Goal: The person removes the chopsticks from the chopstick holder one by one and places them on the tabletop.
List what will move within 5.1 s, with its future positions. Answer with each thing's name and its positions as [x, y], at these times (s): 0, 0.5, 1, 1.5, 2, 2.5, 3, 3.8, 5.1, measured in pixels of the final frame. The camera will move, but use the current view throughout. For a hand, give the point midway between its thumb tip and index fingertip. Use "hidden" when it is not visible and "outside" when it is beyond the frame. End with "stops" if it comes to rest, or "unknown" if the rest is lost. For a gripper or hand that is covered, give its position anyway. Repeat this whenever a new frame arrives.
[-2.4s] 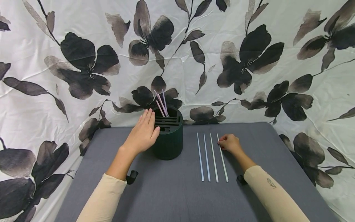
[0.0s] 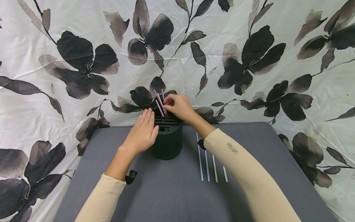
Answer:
pink chopstick: [163, 105] [162, 104] [166, 106] [173, 103] [176, 100] [202, 92] [218, 117] [232, 137] [231, 157]
right hand: [167, 105] [166, 105] [168, 103] [177, 94] [190, 84] [217, 80] [230, 103] [238, 123] [233, 142]

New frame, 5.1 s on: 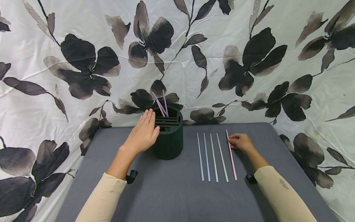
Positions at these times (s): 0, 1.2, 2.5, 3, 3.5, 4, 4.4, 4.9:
pink chopstick: [231, 155] [231, 160] [234, 176] stops
pink chopstick: [160, 109] [160, 109] [160, 109] [160, 109] [161, 109] [163, 106] [170, 102] [183, 93]
right hand: [232, 140] [232, 145] [197, 109] [174, 111] [165, 114] [166, 110] [172, 99] [190, 86]

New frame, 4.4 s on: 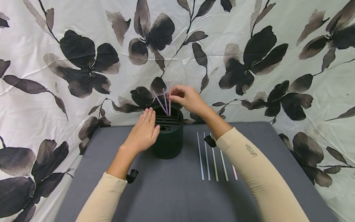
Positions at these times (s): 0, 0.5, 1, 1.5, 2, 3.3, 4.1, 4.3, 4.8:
pink chopstick: [170, 100] [186, 94] [209, 89] [231, 106] [241, 127] [243, 166] stops
right hand: [173, 97] [191, 84] [219, 81] [239, 96] [246, 114] [244, 149] [242, 151] stops

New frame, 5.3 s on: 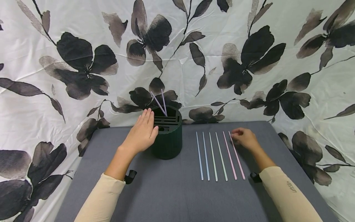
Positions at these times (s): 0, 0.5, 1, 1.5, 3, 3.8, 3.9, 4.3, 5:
purple chopstick: [164, 102] [164, 102] [164, 102] [164, 102] [166, 104] [180, 90] [184, 88] [208, 86] [242, 109]
right hand: [236, 134] [221, 124] [202, 117] [184, 109] [168, 101] [186, 80] [190, 78] [216, 76] [250, 98]

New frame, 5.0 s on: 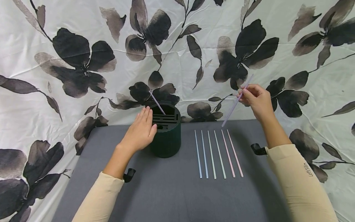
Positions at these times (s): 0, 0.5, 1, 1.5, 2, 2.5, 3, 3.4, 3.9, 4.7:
purple chopstick: [238, 101] [245, 113] [246, 131] [247, 139] [246, 145] [244, 154] [244, 161] [247, 154] [244, 135] [244, 135]
right hand: [246, 90] [250, 104] [245, 119] [243, 127] [242, 131] [243, 139] [243, 143] [242, 140] [238, 126] [221, 114]

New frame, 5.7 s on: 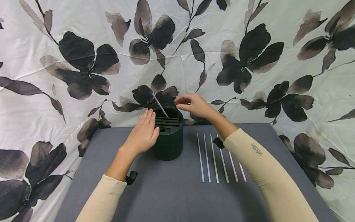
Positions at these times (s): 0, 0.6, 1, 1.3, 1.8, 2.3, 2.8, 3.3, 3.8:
purple chopstick: [160, 105] [160, 105] [159, 105] [163, 101] [175, 91] [191, 83] [208, 99] [226, 112] [245, 123]
right hand: [179, 105] [164, 106] [161, 108] [164, 101] [176, 83] [198, 70] [216, 80] [229, 98] [248, 110]

